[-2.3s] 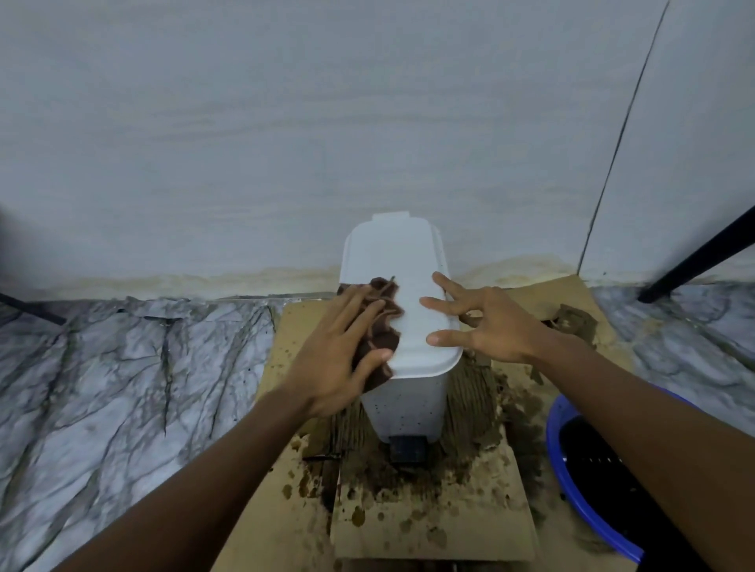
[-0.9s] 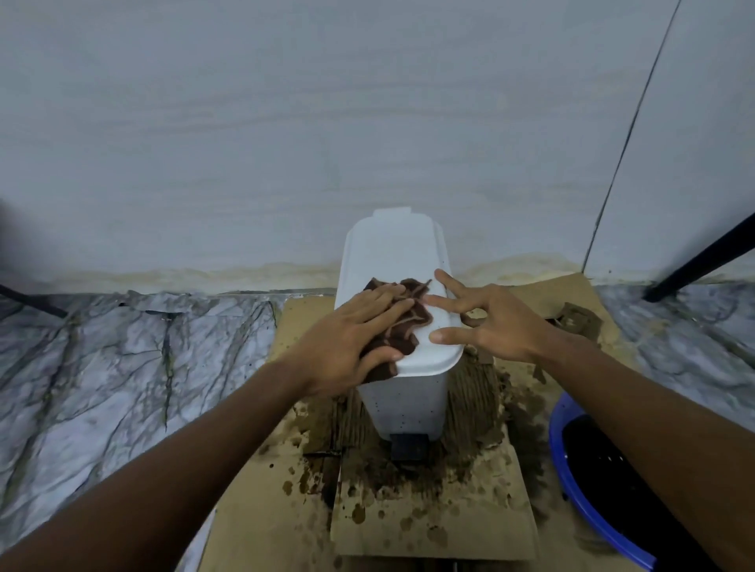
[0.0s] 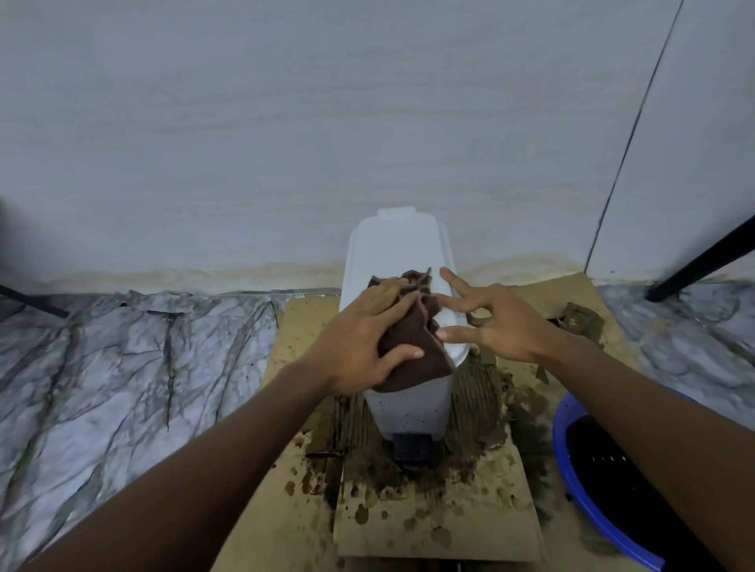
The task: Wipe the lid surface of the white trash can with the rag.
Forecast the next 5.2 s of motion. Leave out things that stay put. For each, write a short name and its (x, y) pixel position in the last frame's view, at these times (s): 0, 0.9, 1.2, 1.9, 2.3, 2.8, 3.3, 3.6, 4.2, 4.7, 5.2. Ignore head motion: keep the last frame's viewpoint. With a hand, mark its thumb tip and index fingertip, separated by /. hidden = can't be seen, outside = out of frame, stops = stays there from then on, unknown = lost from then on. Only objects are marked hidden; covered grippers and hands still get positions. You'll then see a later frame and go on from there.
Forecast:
brown rag: (409, 334) (376, 336) (413, 327) (389, 329) (360, 324) (393, 328) (393, 285) (388, 332) (390, 327) (351, 324) (399, 335)
left hand: (418, 345)/(413, 288) (374, 348)/(377, 296) (415, 321)/(411, 283) (397, 342)/(389, 285) (338, 348)/(376, 296) (397, 335)/(394, 286) (410, 292)/(404, 255) (393, 348)/(389, 293) (401, 339)/(381, 278) (368, 358)/(361, 276) (438, 387)/(408, 297)
right hand: (438, 339)/(427, 304) (435, 339)/(422, 297) (440, 335)/(427, 300) (436, 340)/(423, 300) (437, 340)/(424, 298) (439, 338)/(422, 298) (438, 341)/(423, 299) (435, 338)/(424, 297) (451, 323)/(426, 283) (435, 341)/(404, 301) (468, 300)/(442, 256)

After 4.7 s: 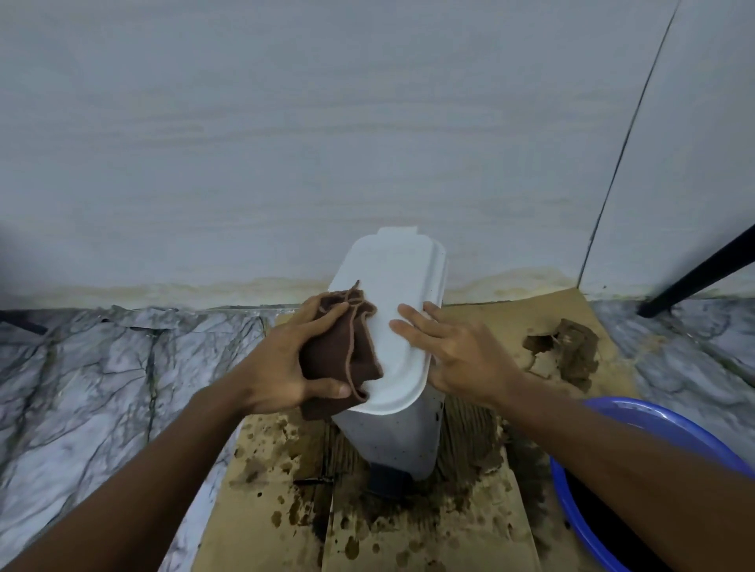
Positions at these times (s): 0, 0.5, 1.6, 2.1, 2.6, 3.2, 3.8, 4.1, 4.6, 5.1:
brown rag: (340, 351) (390, 363) (361, 345) (327, 318) (339, 330) (345, 333) (395, 327) (413, 315) (399, 327) (455, 328)
white pedal trash can: (389, 360) (399, 355) (414, 348) (410, 349) (407, 355) stops
left hand: (358, 388)/(351, 299) (432, 419)/(400, 322) (389, 398)/(390, 309) (342, 356)/(347, 287) (352, 342)/(350, 292) (356, 344)/(352, 297) (409, 337)/(404, 289) (446, 312)/(430, 272) (416, 333)/(417, 292) (472, 340)/(478, 296)
right hand: (428, 366)/(396, 325) (462, 322)/(435, 276) (497, 336)/(465, 282) (469, 366)/(454, 308) (455, 360)/(454, 293) (454, 366)/(454, 307) (466, 364)/(474, 288) (490, 363)/(503, 282) (486, 363)/(499, 280) (488, 364)/(497, 280)

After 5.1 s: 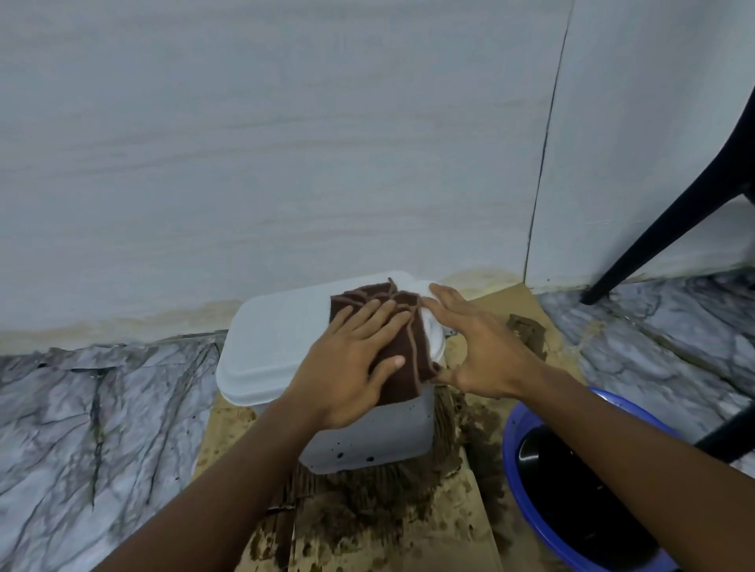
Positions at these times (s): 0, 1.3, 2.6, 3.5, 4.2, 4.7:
brown rag: (382, 340) (404, 308) (356, 341) (269, 358) (319, 348) (290, 353)
left hand: (399, 350)/(403, 305) (433, 322)/(424, 305) (367, 352)/(367, 306) (284, 364)/(290, 321) (338, 352)/(342, 308) (325, 359)/(322, 310)

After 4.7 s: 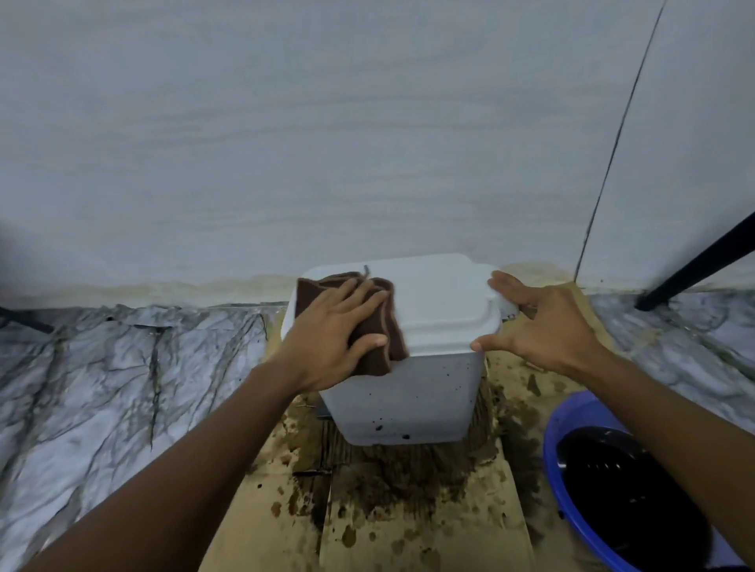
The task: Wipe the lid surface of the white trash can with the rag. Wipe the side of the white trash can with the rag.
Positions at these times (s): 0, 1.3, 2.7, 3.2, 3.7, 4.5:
brown rag: (352, 323) (307, 335) (326, 330) (336, 320) (342, 282) (416, 300)
white pedal trash can: (398, 347) (397, 348) (392, 351) (393, 339) (400, 317) (394, 313)
left hand: (386, 331)/(383, 285) (312, 329)/(315, 291) (358, 321)/(334, 279) (363, 321)/(354, 277) (373, 299)/(357, 261) (441, 312)/(429, 276)
right hand: (473, 347)/(488, 276) (471, 346)/(483, 276) (466, 351)/(485, 278) (449, 323)/(457, 269) (440, 264)/(448, 231) (439, 252)/(446, 224)

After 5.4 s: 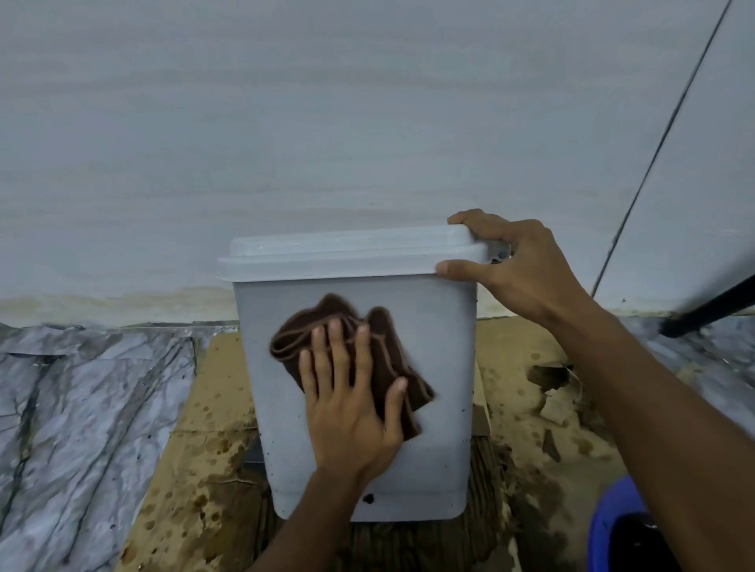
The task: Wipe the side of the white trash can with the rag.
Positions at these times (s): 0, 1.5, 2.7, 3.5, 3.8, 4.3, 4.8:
brown rag: (352, 363) (431, 406) (454, 428) (413, 448) (330, 351) (392, 436) (340, 441)
white pedal trash can: (360, 370) (363, 368) (363, 361) (361, 360) (366, 356) stops
left hand: (397, 372)/(356, 322) (452, 440)/(465, 388) (469, 497)/(480, 449) (440, 475)/(441, 423) (369, 354)/(332, 308) (425, 449)/(409, 396) (373, 461)/(364, 410)

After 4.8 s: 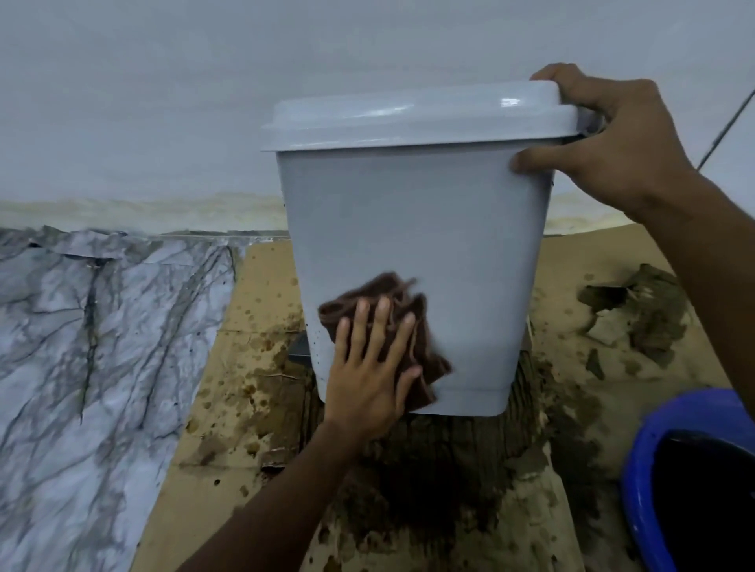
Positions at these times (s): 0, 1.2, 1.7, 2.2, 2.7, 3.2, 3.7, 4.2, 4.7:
brown rag: (385, 340) (371, 261) (417, 368) (427, 303) (349, 291) (351, 288) (353, 285) (355, 282) (379, 290)
left hand: (416, 360)/(410, 311) (408, 270)/(390, 215) (434, 385)/(443, 340) (462, 318)/(452, 263) (372, 286)/(337, 236) unknown

